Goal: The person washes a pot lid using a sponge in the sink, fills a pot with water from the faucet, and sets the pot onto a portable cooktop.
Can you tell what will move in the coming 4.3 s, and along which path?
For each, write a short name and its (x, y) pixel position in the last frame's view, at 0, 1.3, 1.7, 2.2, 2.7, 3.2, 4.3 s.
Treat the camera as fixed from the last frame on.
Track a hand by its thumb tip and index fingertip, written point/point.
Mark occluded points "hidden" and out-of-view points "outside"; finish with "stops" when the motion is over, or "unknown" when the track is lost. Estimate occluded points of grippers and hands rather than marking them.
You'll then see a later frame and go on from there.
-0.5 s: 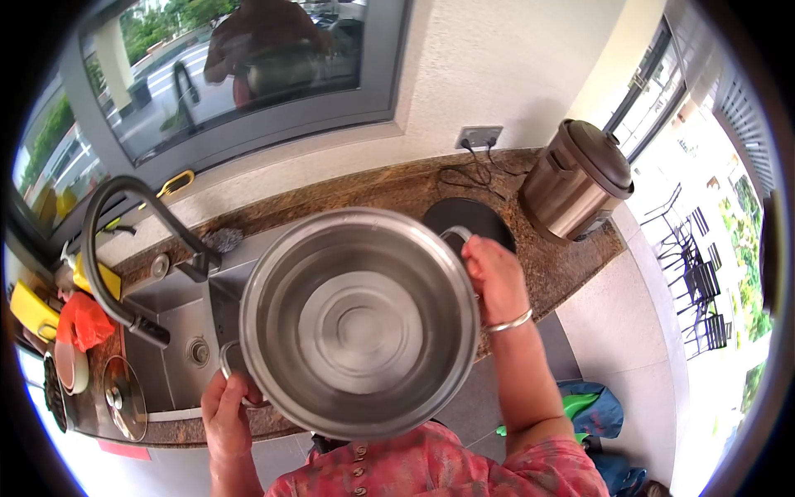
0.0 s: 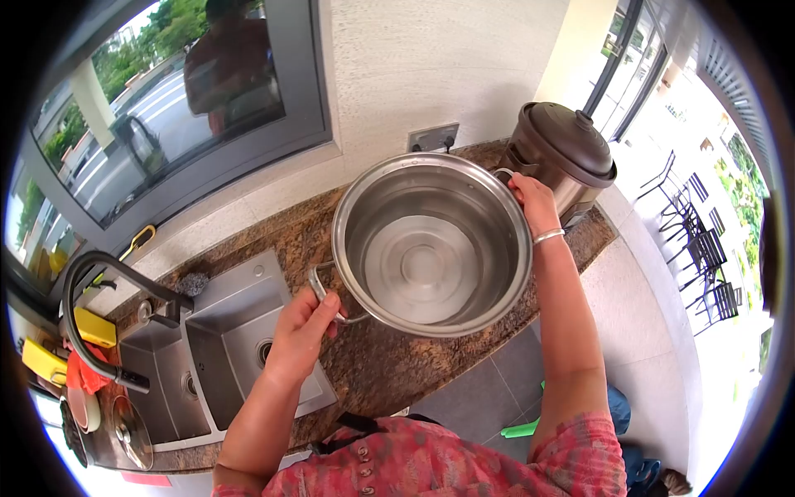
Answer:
left hand: (329, 294)/(337, 309) (317, 347)/(324, 354) (318, 382)/(325, 386) (290, 416)/(298, 420) (262, 441)/(270, 444) (259, 448)/(267, 450) (176, 454)/(180, 453)
right hand: (514, 173)/(509, 186) (478, 314)/(486, 309) (455, 321)/(470, 317) (452, 323)/(466, 322) (450, 322)/(461, 315) (453, 312)/(444, 322) (400, 347)/(405, 350)

